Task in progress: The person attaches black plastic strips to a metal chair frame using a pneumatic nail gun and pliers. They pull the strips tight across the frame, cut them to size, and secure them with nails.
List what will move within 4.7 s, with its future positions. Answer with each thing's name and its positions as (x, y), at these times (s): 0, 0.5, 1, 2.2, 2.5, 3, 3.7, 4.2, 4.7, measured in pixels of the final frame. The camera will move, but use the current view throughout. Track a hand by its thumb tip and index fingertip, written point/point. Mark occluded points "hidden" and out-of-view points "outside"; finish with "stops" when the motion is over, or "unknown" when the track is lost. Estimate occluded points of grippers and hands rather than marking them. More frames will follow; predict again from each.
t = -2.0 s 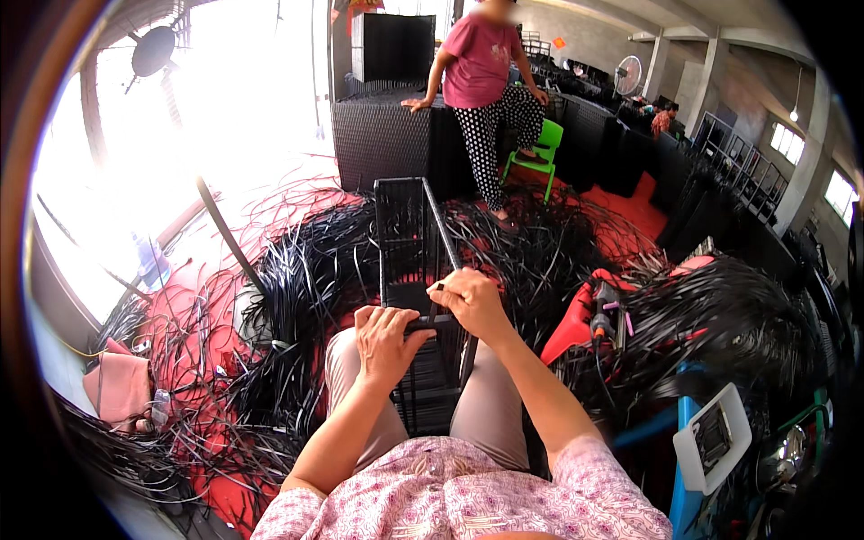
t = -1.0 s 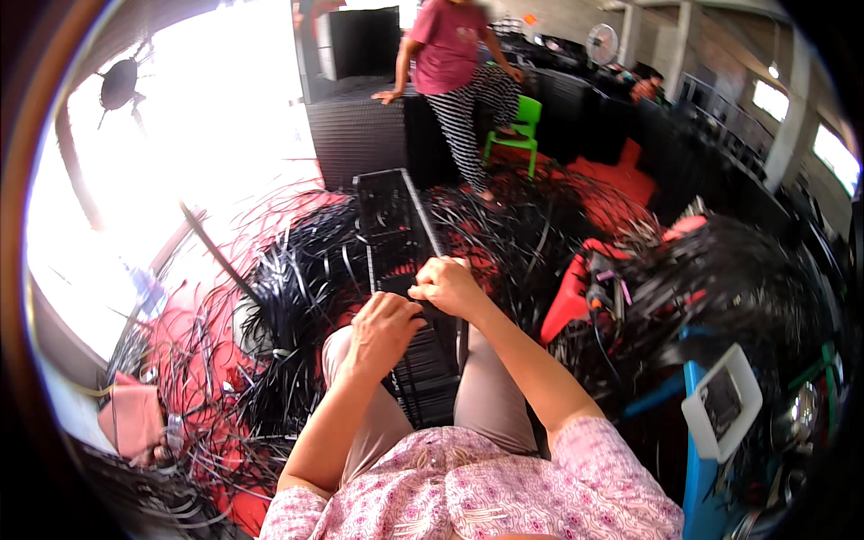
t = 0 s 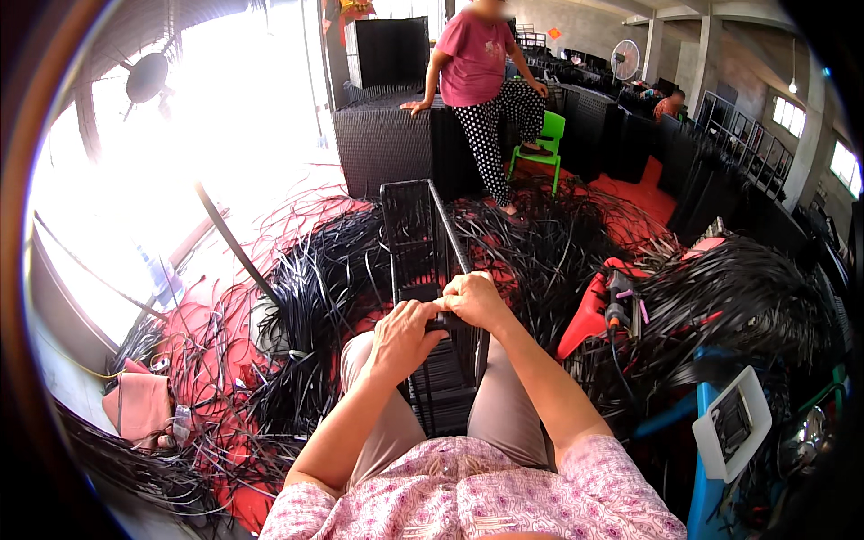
black metal chair frame: (432, 297) (431, 302) (431, 333) (428, 315) (440, 314) (451, 282) (445, 278) (437, 279) (432, 299)
pink-handled cutting pliers: (636, 301) (636, 301) (636, 301) (636, 301) (636, 301) (636, 301) (629, 301) (705, 285) (755, 440)
black plastic strip: (440, 310) (441, 304) (455, 299) (443, 312) (455, 253) (433, 224) (403, 186) (417, 184) (430, 182)
left hand: (444, 335)/(439, 312) (446, 322)/(435, 321) (446, 307)/(442, 306) (442, 306)/(424, 309) (458, 245)/(442, 253) (433, 192)/(426, 200) (411, 200)/(404, 208) (432, 201)/(418, 206) (433, 195)/(423, 201)
right hand: (436, 304)/(448, 304) (440, 298)/(449, 294) (451, 266)/(451, 251) (479, 319)/(473, 312) (494, 268)/(484, 271) (566, 295)/(580, 287) (613, 292)/(615, 303) (690, 295)/(685, 293) (760, 426)/(761, 435)

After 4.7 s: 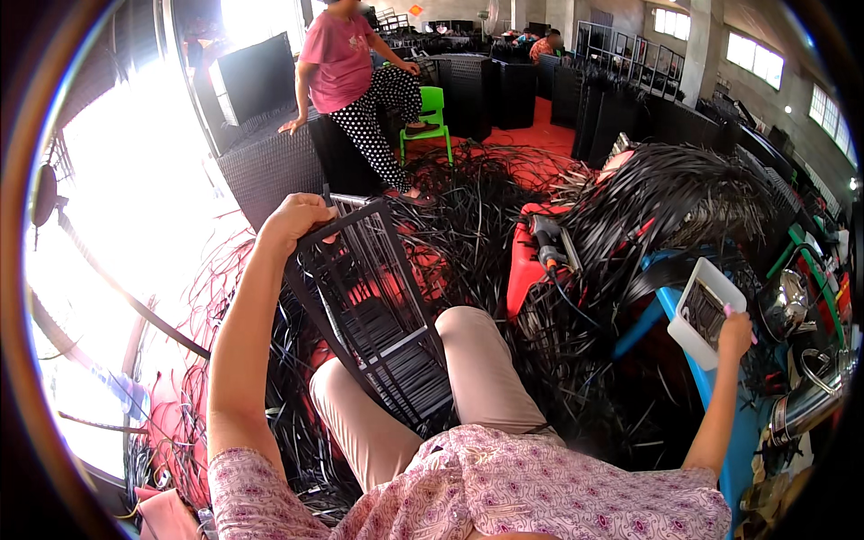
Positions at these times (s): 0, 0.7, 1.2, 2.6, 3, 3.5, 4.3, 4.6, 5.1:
black metal chair frame: (367, 308) (365, 284) (364, 268) (359, 312) (364, 313) (365, 319) stops
gray pneumatic nail gun: (548, 239) (539, 238) (552, 242) (397, 278) (391, 271) (385, 272) (385, 272) (386, 274) (377, 275)
left hand: (334, 209)/(325, 218) (322, 221)/(317, 233) (335, 218)/(326, 226) (344, 196)/(344, 201) stops
right hand: (737, 306)/(741, 314) (537, 237)/(549, 236) (543, 250)/(551, 247) (396, 306)/(404, 311) (385, 303)/(394, 307) (375, 302)/(385, 307) (376, 305)/(384, 305) (378, 304)/(386, 309) (366, 305)/(372, 297)

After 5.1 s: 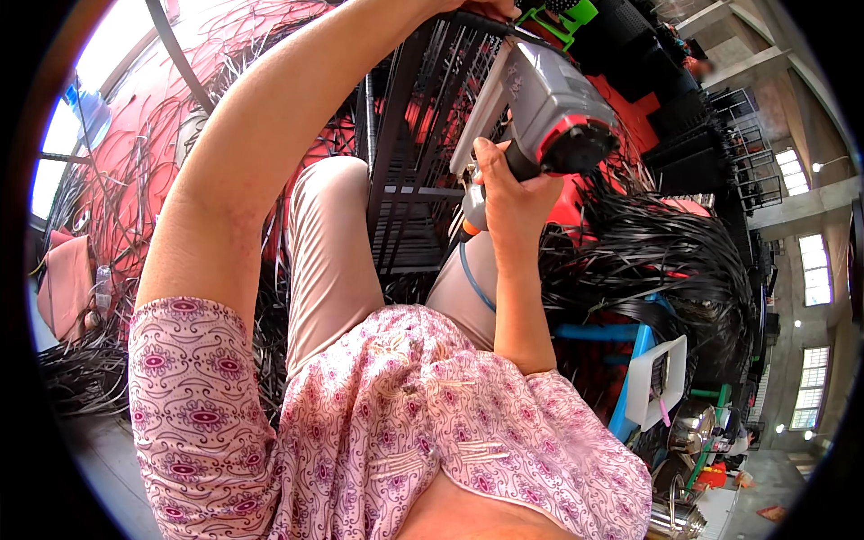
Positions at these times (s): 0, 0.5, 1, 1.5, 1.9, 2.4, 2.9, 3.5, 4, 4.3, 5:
black metal chair frame: (425, 138) (443, 150) (464, 130) (460, 124) (471, 146) (510, 157) (516, 185) (516, 185) (485, 166) (486, 151) (486, 151)
gray pneumatic nail gun: (533, 124) (600, 164) (639, 221) (599, 215) stops
pink-handled cutting pliers: (661, 404) (661, 404) (661, 404) (661, 404) (661, 404) (652, 408) (743, 327) (697, 282) (626, 129) (598, 89) (594, 73)
black plastic strip: hidden hidden hidden hidden hidden hidden hidden hidden (531, 44) (534, 17) (537, 17)
left hand: (507, 15)/(500, 18) (504, 9)/(495, 12) (491, 24)/(478, 10) (468, 12)/(462, 7) (482, 5)/(492, 0) (515, 104)/(558, 55) (657, 245)/(679, 172) (624, 200)/(597, 151) (542, 28)/(533, 4) (541, 27)/(533, 25) (540, 30)/(535, 29)
right hand: (481, 140)/(492, 136) (587, 159)/(594, 158) (634, 215)/(644, 208) (593, 204)/(603, 209) (673, 316)/(683, 315) (641, 395)/(643, 393) (724, 350)/(730, 327) (622, 310)/(623, 191) (565, 132)/(600, 95) (552, 104)/(582, 60) (561, 93)/(578, 46)

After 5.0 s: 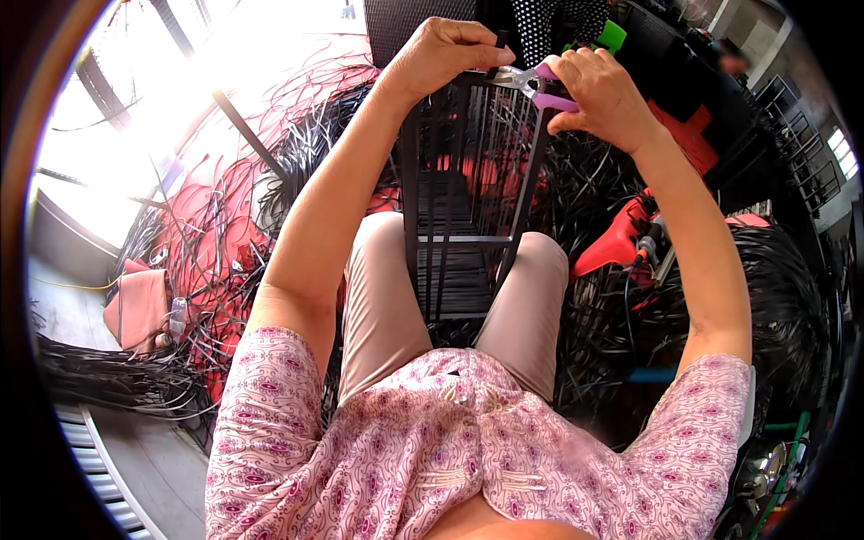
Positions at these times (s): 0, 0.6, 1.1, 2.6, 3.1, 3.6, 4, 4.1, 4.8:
black metal chair frame: (470, 192) (470, 192) (465, 195) hidden hidden (469, 187) (461, 224) (460, 231) (469, 238)
pink-handled cutting pliers: (535, 85) (578, 68) (760, 400) hidden hidden (706, 408) hidden hidden hidden
short black plastic strip: hidden hidden hidden hidden (458, 325) (463, 333) (529, 288) (534, 218) (507, 162)
left hand: (504, 60)/(502, 60) (460, 25)/outside (489, 82)/(456, 92) unknown
right hand: (558, 118)/(553, 64) (560, 100)/(573, 59) (747, 397)/(770, 406) (449, 305)/(448, 300) (445, 295)/(437, 290) (457, 323)/(434, 305) (487, 297)/(482, 284) (504, 234)/(506, 229) (503, 145)/(501, 156)

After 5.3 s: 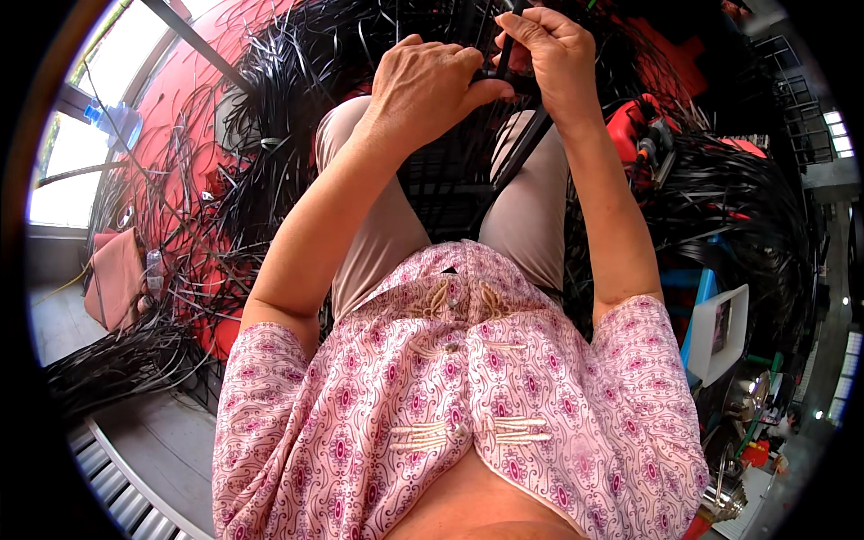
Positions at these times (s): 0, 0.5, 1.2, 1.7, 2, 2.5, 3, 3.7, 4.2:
black metal chair frame: (466, 135) (465, 145) (476, 127) (465, 126) (466, 135) (462, 134) (478, 123) (488, 74) (487, 69)
short black plastic strip: (508, 43) (493, 63) (492, 84) (492, 99) (493, 117) (495, 72) (499, 89) (504, 111) (495, 98)
left hand: (511, 96)/(463, 75) (505, 101)/(469, 73) (490, 98)/(484, 73) (478, 101)/(472, 80) (477, 111)/(486, 78) (497, 101)/(476, 81) (500, 109)/(502, 82) (488, 116)/(494, 90) (485, 116)/(489, 93)
right hand: (504, 18)/(500, 31) (474, 31)/(480, 46) (525, 10)/outside (479, 128)/(481, 117) (493, 132)/(496, 119) (504, 60)/(498, 62) (483, 67)/(479, 65) (509, 134)/(520, 120) (493, 128)/(503, 115)

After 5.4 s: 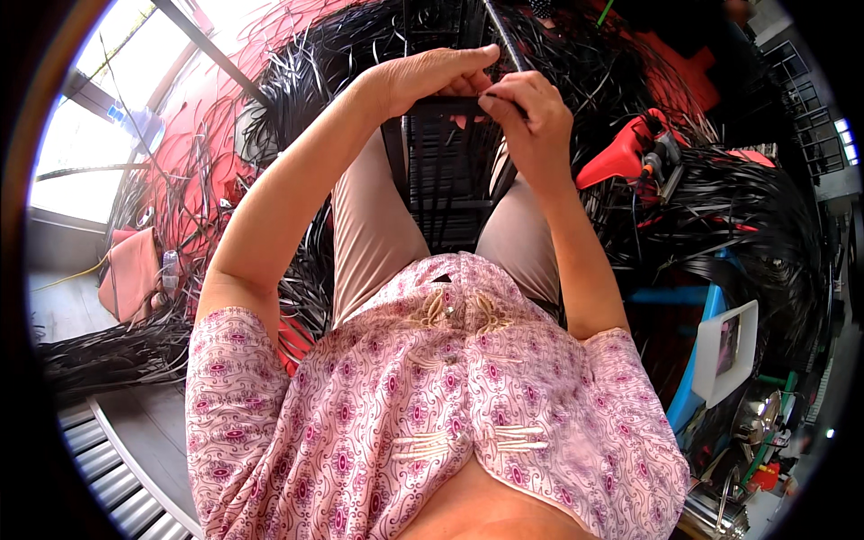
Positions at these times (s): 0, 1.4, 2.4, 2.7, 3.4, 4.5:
black metal chair frame: (452, 128) (459, 89) (483, 86) (482, 85) (475, 89) (478, 104)
short black plastic strip: (486, 97) (483, 98) (481, 99) (479, 98) (503, 110) (503, 104)
left hand: (495, 53)/(490, 101) (486, 119)/(479, 110) (489, 124)/(493, 108) (488, 124)/(492, 107) (492, 120)/(491, 103) (493, 99)/(486, 95)
right hand: (487, 99)/(493, 92) (486, 99)/(487, 92) (483, 98)/(482, 97) (480, 98)/(478, 93) (590, 11)/outside (462, 155)/(474, 133)

